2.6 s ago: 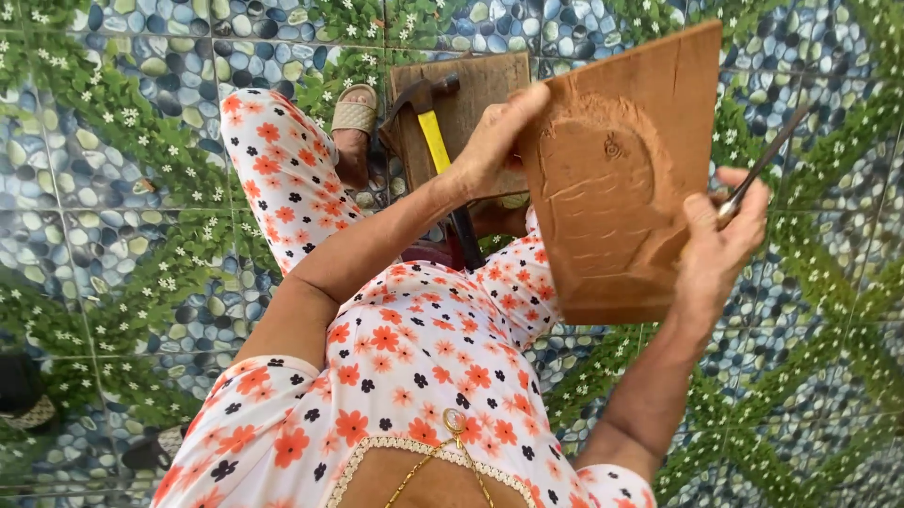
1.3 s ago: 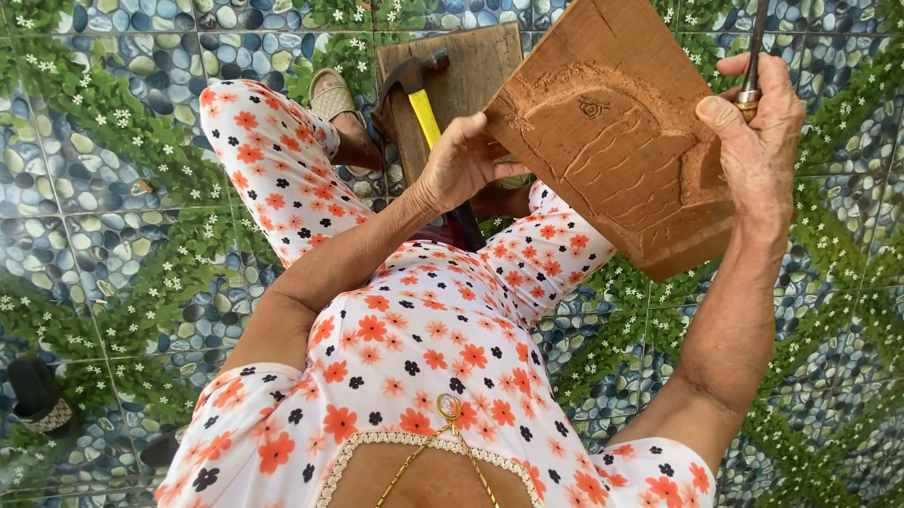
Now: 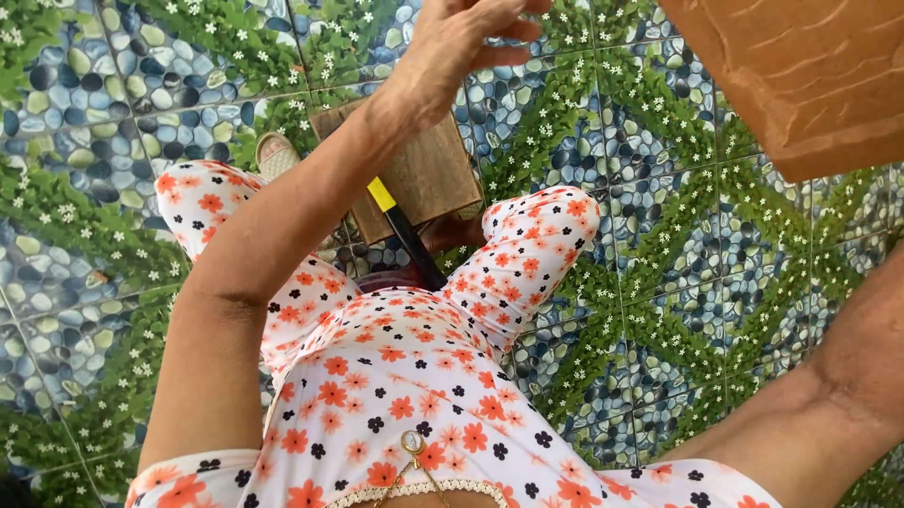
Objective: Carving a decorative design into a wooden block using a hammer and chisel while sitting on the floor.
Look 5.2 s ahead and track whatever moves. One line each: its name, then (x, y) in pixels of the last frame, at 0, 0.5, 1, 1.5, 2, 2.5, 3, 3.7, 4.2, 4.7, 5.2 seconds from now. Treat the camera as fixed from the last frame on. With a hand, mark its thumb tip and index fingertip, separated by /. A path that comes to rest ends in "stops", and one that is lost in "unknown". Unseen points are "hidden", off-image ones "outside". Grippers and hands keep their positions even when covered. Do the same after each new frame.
carved wooden board: hidden hidden (666, 67) (601, 126) (589, 175) (577, 191) (582, 198) (535, 139) (463, 131) (465, 136) (471, 143)
wooden-handled chisel: hidden hidden (814, 54) (773, 15) (787, 91) (786, 144) (778, 125) (672, 57) (511, 74) (512, 80) (518, 90)
left hand: (517, 3)/outside (363, 71)/(377, 63) (457, 130)/(461, 90) (470, 182)/(465, 161) (472, 222)/(466, 202) (473, 223)/(469, 200) (463, 231)/(463, 226) (445, 191)/(447, 177) (410, 179)/(405, 155) (423, 212)/(431, 191) (427, 265)/(430, 238)

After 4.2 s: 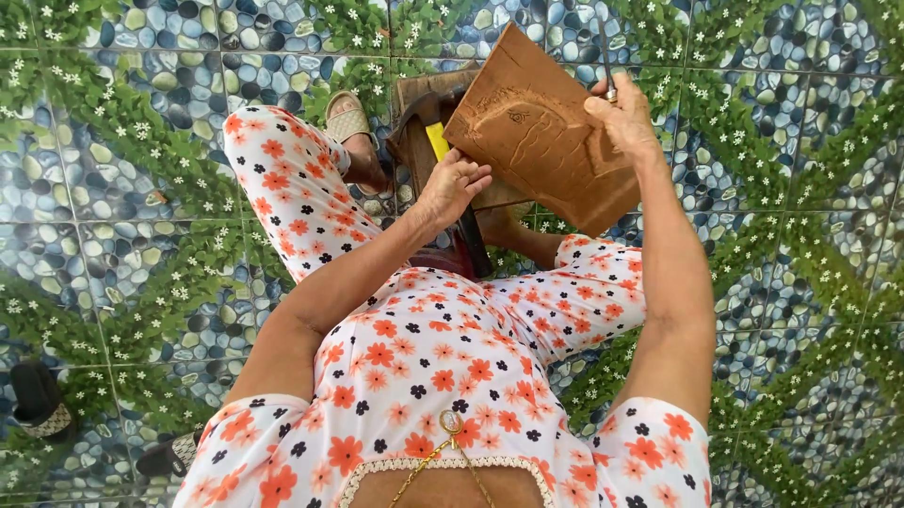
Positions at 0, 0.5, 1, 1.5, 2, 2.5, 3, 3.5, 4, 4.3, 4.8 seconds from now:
carved wooden board: (548, 131) (544, 136) (546, 144) (538, 164) (534, 167) (525, 157) (505, 140) (485, 139) stops
wooden-handled chisel: (609, 82) (604, 87) (605, 99) (597, 124) (592, 128) (584, 112) (559, 92) (547, 125) (488, 156) stops
yellow and black claw hammer: (442, 152) (442, 152) (442, 152) (442, 152) (432, 177) (423, 177) (413, 186) (445, 211) (475, 212) (479, 205) (515, 227)
left hand: (477, 169)/(475, 144) (483, 204)/(494, 185) (470, 257)/(479, 231) (464, 226)/(466, 225) (463, 235)/(439, 224) (458, 217)/(451, 204) (449, 232)/(441, 209) (506, 244)/(507, 218) (530, 243)/(531, 215) (521, 245)/(520, 224) (529, 233)/(514, 240)
right hand: (589, 101)/(596, 94) (583, 106)/(591, 101) (584, 116)/(591, 111) (576, 138)/(582, 137) (574, 141)/(581, 143) (565, 126)/(571, 123) (537, 108)/(546, 102) (536, 134)/(543, 130) (493, 169)/(501, 143) (549, 185)/(539, 176) (541, 224)/(539, 217)

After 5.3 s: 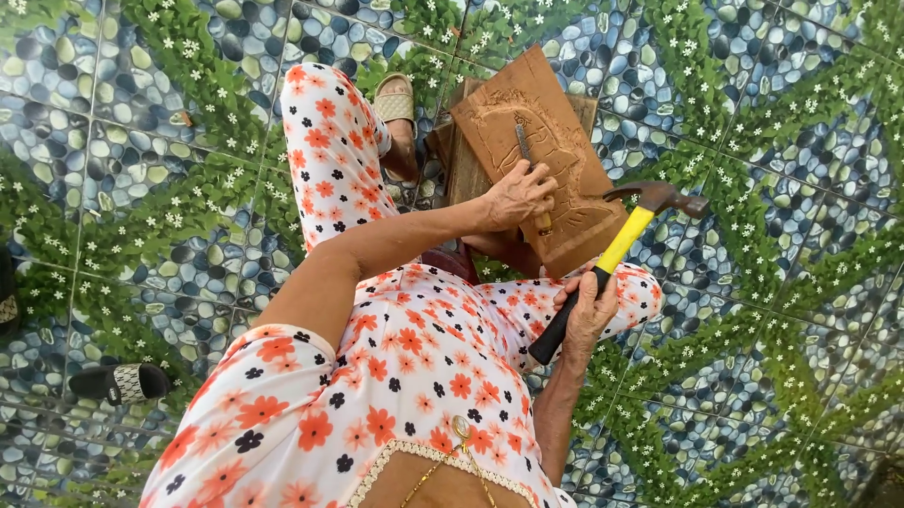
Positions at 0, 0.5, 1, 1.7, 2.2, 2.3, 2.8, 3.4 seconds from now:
wooden-handled chisel: (530, 167) (527, 85) (461, 67) (480, 91) (487, 96) (491, 96) (503, 107) (505, 118)
yellow and black claw hammer: (607, 264) (583, 253) (560, 244) (553, 247) (554, 245) (553, 246) (567, 238) (562, 224)
left hand: (537, 203)/(543, 200) (539, 84)/(528, 82) (482, 63)/(465, 38) (507, 105)/(483, 88) (512, 112)/(491, 90) (514, 113)/(494, 93) (518, 122)/(504, 103) (510, 133)/(508, 115)
right hand: (589, 273)/(585, 266) (558, 267)/(577, 263) (535, 263)/(561, 258) (528, 259)/(554, 258) (528, 260)/(554, 258) (530, 259)/(552, 259) (549, 249)/(562, 249) (546, 241)/(581, 215)

